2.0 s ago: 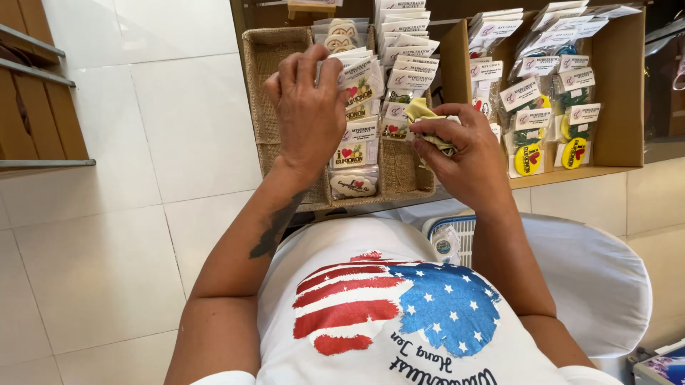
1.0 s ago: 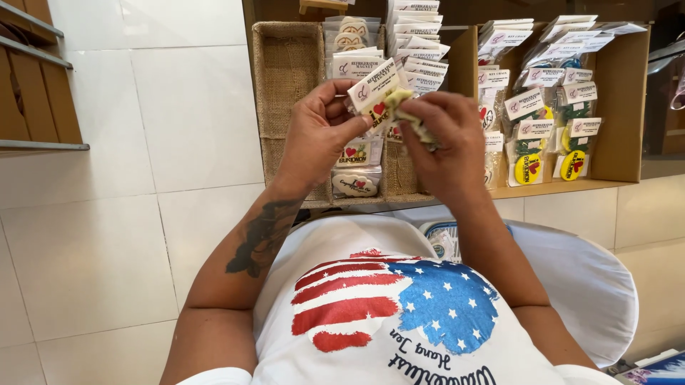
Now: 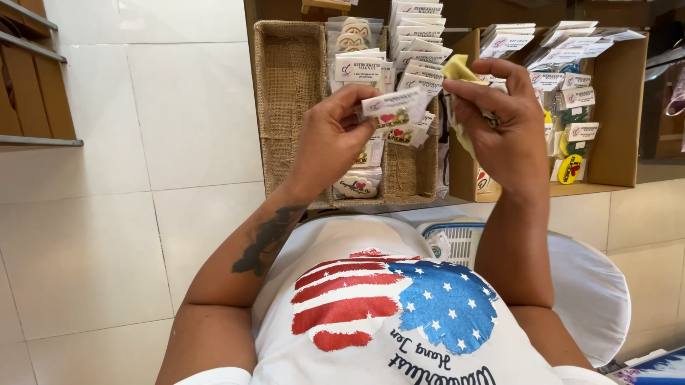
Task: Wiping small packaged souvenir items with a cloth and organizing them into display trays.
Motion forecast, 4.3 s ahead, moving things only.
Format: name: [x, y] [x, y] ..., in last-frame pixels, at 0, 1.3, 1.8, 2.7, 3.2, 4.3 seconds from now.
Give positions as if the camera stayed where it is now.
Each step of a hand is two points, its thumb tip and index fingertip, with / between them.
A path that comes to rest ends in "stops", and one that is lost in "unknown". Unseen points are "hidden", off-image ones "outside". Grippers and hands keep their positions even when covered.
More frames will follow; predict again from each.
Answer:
crumpled yellow cloth: [464, 94] [411, 181] [409, 177] [437, 133] [390, 100] [453, 104]
packaged souvenir magnet: [393, 112] [416, 114] [418, 113] hidden hidden hidden
packaged souvenir magnet: [359, 79] [359, 79] [359, 79] [373, 95] [385, 85] [423, 135]
left hand: [377, 124]/[384, 104] [409, 127]/[416, 125] [410, 122]/[422, 114] [358, 89]/[367, 78] [382, 97]/[384, 81] [403, 141]/[428, 109]
right hand: [451, 102]/[448, 84] [413, 189]/[417, 181] [409, 184]/[411, 164] [421, 150]/[429, 107] [375, 140]/[385, 94] [436, 140]/[436, 130]

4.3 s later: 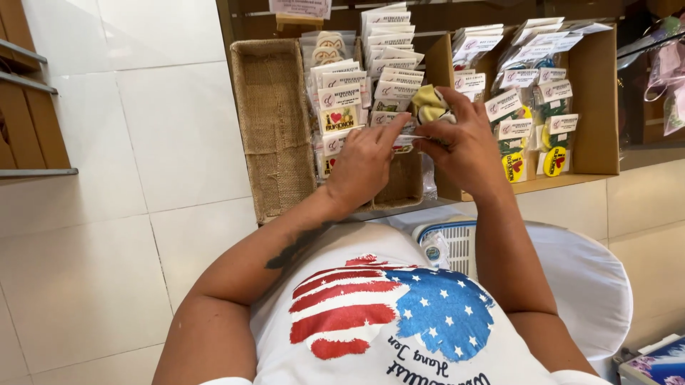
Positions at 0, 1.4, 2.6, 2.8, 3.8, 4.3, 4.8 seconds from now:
crumpled yellow cloth: [430, 107] [454, 118] [424, 140] [426, 139] [402, 148] [394, 123] [416, 115]
packaged souvenir magnet: [333, 153] hidden [353, 151] [354, 145] [352, 149] [347, 145] [346, 142]
left hand: [386, 147]/[406, 113] [373, 127]/[375, 118] [342, 153]/[344, 151] [337, 151]/[349, 124] [343, 161]/[345, 127] [339, 142]/[340, 120] [341, 141]/[341, 117]
right hand: [417, 144]/[416, 134] [431, 126]/[464, 79] [421, 132]/[425, 110] [433, 129]/[435, 110] [398, 151]/[394, 122] [392, 144]/[388, 132] [405, 132]/[399, 119]

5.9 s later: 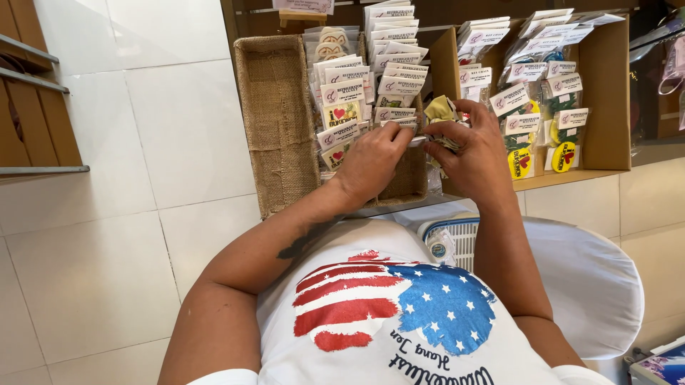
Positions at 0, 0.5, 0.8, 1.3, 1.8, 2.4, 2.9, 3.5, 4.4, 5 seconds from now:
crumpled yellow cloth: [441, 118] [442, 117] [441, 117] [406, 137] [417, 141] [394, 124] [444, 110] [443, 129] [415, 156] [413, 153]
packaged souvenir magnet: [413, 141] [406, 130] [405, 130] [394, 134] [383, 139] hidden hidden hidden hidden hidden
packaged souvenir magnet: [337, 144] [337, 144] [337, 144] [337, 144] [348, 139] [353, 141] [376, 139] [394, 132] [387, 141] [387, 141]
left hand: [395, 141]/[408, 134] [388, 140]/[410, 126] [392, 139]/[414, 123] [341, 137]/[344, 121] [348, 141]/[349, 142] [348, 148]/[341, 112] [365, 146]/[369, 105] [386, 154]/[408, 135] [346, 139]/[351, 120] [353, 141]/[352, 137]
right hand: [426, 144]/[426, 132] [427, 145]/[427, 132] [426, 145]/[427, 129] [400, 158]/[390, 146] [415, 134]/[413, 114] [393, 139]/[387, 122] [438, 116]/[436, 98] [435, 134]/[434, 114] [410, 165]/[406, 151] [409, 158]/[402, 138]

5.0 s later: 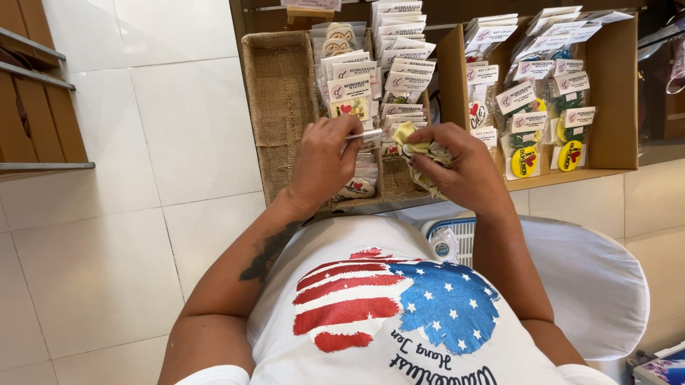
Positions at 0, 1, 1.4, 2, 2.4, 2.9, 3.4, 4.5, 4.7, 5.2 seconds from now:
crumpled yellow cloth: [420, 153] [395, 132] [387, 133] [458, 137] [459, 141] [451, 139] [428, 146] [417, 144] [412, 123] [369, 126]
packaged souvenir magnet: [364, 138] [367, 141] [361, 140] [414, 144] [407, 140] [407, 137] [399, 151] [399, 151] hidden hidden
left hand: [360, 141]/[359, 137] [369, 154]/[367, 120] [375, 155]/[375, 120] [404, 152]/[417, 135] [399, 168]/[412, 155] [404, 150]/[414, 142] [390, 144]/[403, 138] [345, 96]/[343, 93] [345, 98]/[343, 85] [345, 110]/[353, 91]
right hand: [415, 158]/[409, 137] [387, 143]/[383, 129] [382, 147]/[379, 129] [452, 140]/[452, 121] [455, 142]/[454, 124] [446, 144]/[445, 126] [425, 152]/[421, 135] [409, 146]/[404, 130] [398, 129]/[397, 105] [361, 136]/[357, 118]

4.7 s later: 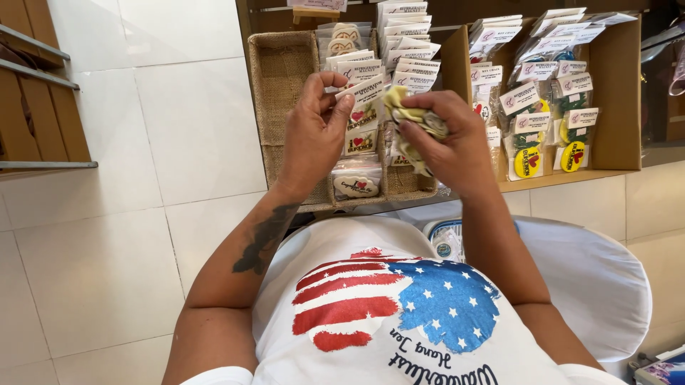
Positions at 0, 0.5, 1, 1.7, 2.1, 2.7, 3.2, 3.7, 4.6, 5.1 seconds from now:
crumpled yellow cloth: [414, 121] [372, 125] [397, 106] [459, 128] [458, 132] [440, 139] [431, 132] [403, 118] [463, 113] [450, 140]
packaged souvenir magnet: [362, 104] [360, 101] [370, 125] [417, 155] [415, 158] [403, 157] [403, 157] [403, 157] hidden hidden
packaged souvenir magnet: [361, 141] [361, 141] [361, 141] [361, 141] [361, 141] [361, 141] [382, 116] [379, 117] [407, 143] [422, 160]
left hand: [347, 97]/[346, 83] [348, 109]/[356, 90] [355, 121]/[365, 100] [396, 151]/[410, 145] [396, 158]/[409, 155] [371, 133]/[376, 111] [364, 119]/[363, 123] [362, 130]/[351, 89] [392, 151]/[397, 113] [407, 165]/[420, 143]
right hand: [400, 127]/[399, 103] [364, 135]/[360, 116] [391, 118]/[389, 98] [452, 132]/[450, 111] [449, 133]/[447, 114] [431, 141]/[428, 124] [423, 140]/[418, 123] [398, 131]/[396, 111] [454, 117]/[458, 98] [442, 145]/[442, 129]

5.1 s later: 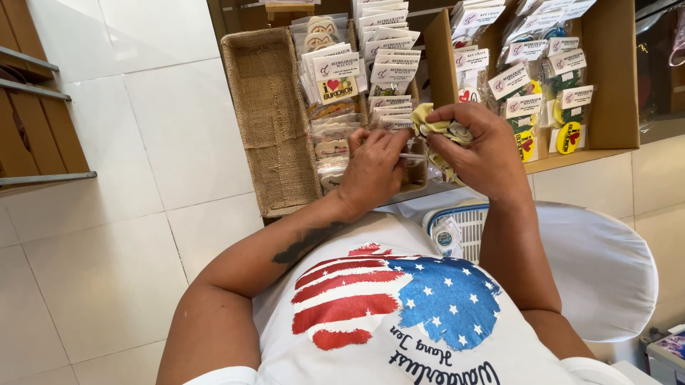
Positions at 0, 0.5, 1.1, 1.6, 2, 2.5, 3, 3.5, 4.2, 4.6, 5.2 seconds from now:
crumpled yellow cloth: [439, 133] [425, 162] [414, 170] [411, 169] [409, 169] [409, 166] [414, 110] [411, 120] [437, 146] [414, 154] [400, 145]
packaged souvenir magnet: [407, 156] [400, 147] [405, 141] [399, 146] [399, 146] [399, 146] [399, 146] [399, 146] hidden hidden hidden
packaged souvenir magnet: [337, 78] [337, 78] [337, 78] [337, 78] [347, 79] [351, 87] [370, 95] [377, 102] [405, 162] [396, 150] [391, 166]
left hand: [400, 160]/[410, 136] [387, 157]/[408, 129] [388, 156]/[407, 115] [367, 108]/[363, 79] [341, 82]/[335, 60] [342, 93]/[341, 95] [358, 115]/[353, 84] [359, 121]/[363, 90] [391, 163]/[392, 158] [389, 163]/[386, 149] [334, 82]/[321, 56]
right hand: [431, 138]/[430, 121] [424, 170]/[419, 156] [418, 180]/[411, 165] [416, 180]/[409, 168] [417, 183]/[408, 167] [411, 177]/[404, 162] [402, 119]/[403, 92] [410, 136]/[402, 116] [432, 153]/[427, 135] [414, 164]/[414, 148] [400, 158]/[396, 142]

